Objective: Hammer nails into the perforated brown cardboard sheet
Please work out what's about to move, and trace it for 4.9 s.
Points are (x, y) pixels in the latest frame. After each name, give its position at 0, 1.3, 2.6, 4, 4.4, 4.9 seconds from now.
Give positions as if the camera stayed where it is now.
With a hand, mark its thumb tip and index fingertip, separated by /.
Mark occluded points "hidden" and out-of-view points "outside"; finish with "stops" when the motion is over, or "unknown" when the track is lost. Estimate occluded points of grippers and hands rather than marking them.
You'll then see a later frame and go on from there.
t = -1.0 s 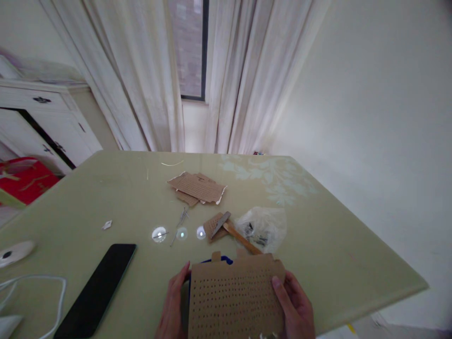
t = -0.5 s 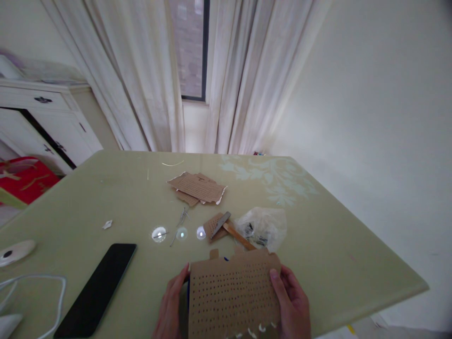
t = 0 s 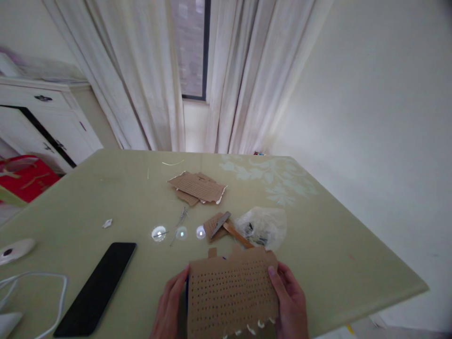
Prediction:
wooden-handled hammer: (240, 238) (240, 238) (275, 216) (240, 283) (239, 284) (240, 269)
small metal nail: hidden hidden (185, 233) (201, 258) (199, 260) (200, 263)
left hand: (203, 319)/(186, 271) (184, 325)/(175, 264) (178, 233)/(181, 232) (197, 255)/(201, 259) (195, 258)/(199, 265) (196, 262)/(202, 266)
right hand: (270, 268)/(268, 264) (281, 250)/(276, 249) (283, 241)/(279, 238) (258, 306)/(245, 293) (257, 304)/(248, 298) (256, 287)/(250, 285)

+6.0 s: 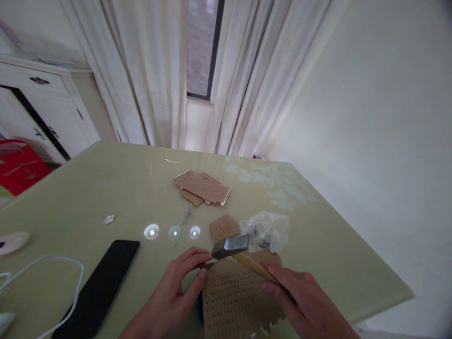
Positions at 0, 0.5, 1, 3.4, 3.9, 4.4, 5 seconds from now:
wooden-handled hammer: (253, 265) (248, 268) (242, 273) hidden hidden (263, 288) (250, 271)
left hand: (206, 271)/(213, 259) (210, 292)/(216, 262) (212, 293)/(216, 261) (211, 257)/(213, 262) (212, 258)/(214, 266) (212, 261)/(216, 269) (213, 264)/(216, 274)
right hand: (266, 282)/(255, 276) (263, 287)/(251, 276) (254, 291)/(245, 285) unknown

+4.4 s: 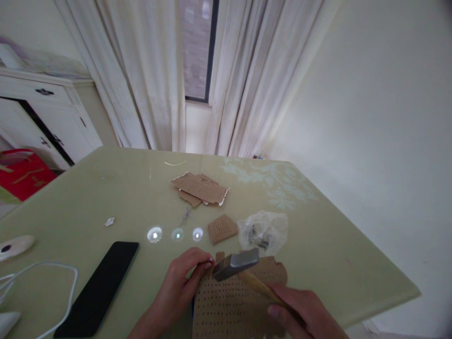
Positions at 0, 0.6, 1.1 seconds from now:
wooden-handled hammer: (258, 285) (246, 269) (250, 267)
left hand: (208, 260)/(213, 268) (209, 263)/(213, 273) (208, 271)/(213, 258)
right hand: (268, 303)/(256, 302) (262, 288)/(248, 277) (262, 284)/(251, 281)

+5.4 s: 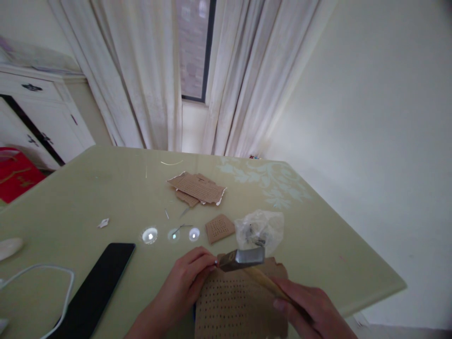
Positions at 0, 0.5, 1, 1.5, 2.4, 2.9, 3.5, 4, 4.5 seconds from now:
wooden-handled hammer: (263, 280) (254, 273) (261, 275) (253, 278) hidden hidden (252, 300) (252, 300) (264, 276)
small metal nail: hidden hidden hidden hidden hidden hidden (208, 257) (215, 264) (217, 269)
left hand: (213, 265)/(220, 271) (213, 265)/(218, 276) (209, 271)/(218, 258) (210, 286)/(213, 270) (183, 233)/(184, 235) (166, 236)/(168, 237) (202, 250)/(204, 253) (213, 264)/(216, 271) (213, 268)/(220, 275)
right hand: (277, 303)/(263, 289) (267, 291)/(255, 278) (272, 294)/(258, 274) (262, 294)/(253, 285) unknown

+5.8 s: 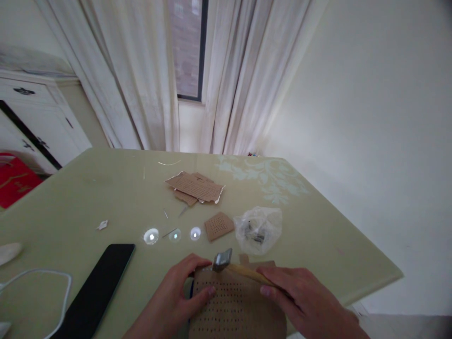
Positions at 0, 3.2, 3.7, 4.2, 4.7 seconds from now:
wooden-handled hammer: (247, 272) (255, 295) (261, 273) (255, 276) (262, 274)
small metal nail: (169, 234) (219, 264) (219, 268) stops
left hand: (211, 287)/(213, 267) (216, 262)/(223, 269) (217, 265)/(225, 271) (215, 267)/(221, 276) (215, 283)/(220, 261)
right hand: (263, 287)/(252, 282) (268, 312)/(265, 321) (276, 291)/(261, 280) (269, 293)/(255, 279) (275, 290)/(261, 273)

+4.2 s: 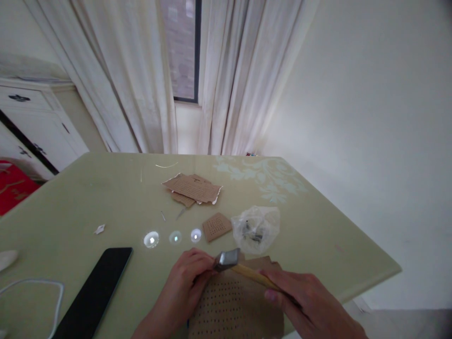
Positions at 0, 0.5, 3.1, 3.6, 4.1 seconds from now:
wooden-handled hammer: (253, 274) (259, 272) hidden hidden (255, 299)
small metal nail: (163, 216) (163, 216) (198, 239) (212, 251) (215, 253)
left hand: (213, 267)/(219, 276) (213, 283)/(218, 261) (198, 240)/(199, 244) (210, 252)/(214, 253) (213, 251)/(217, 253)

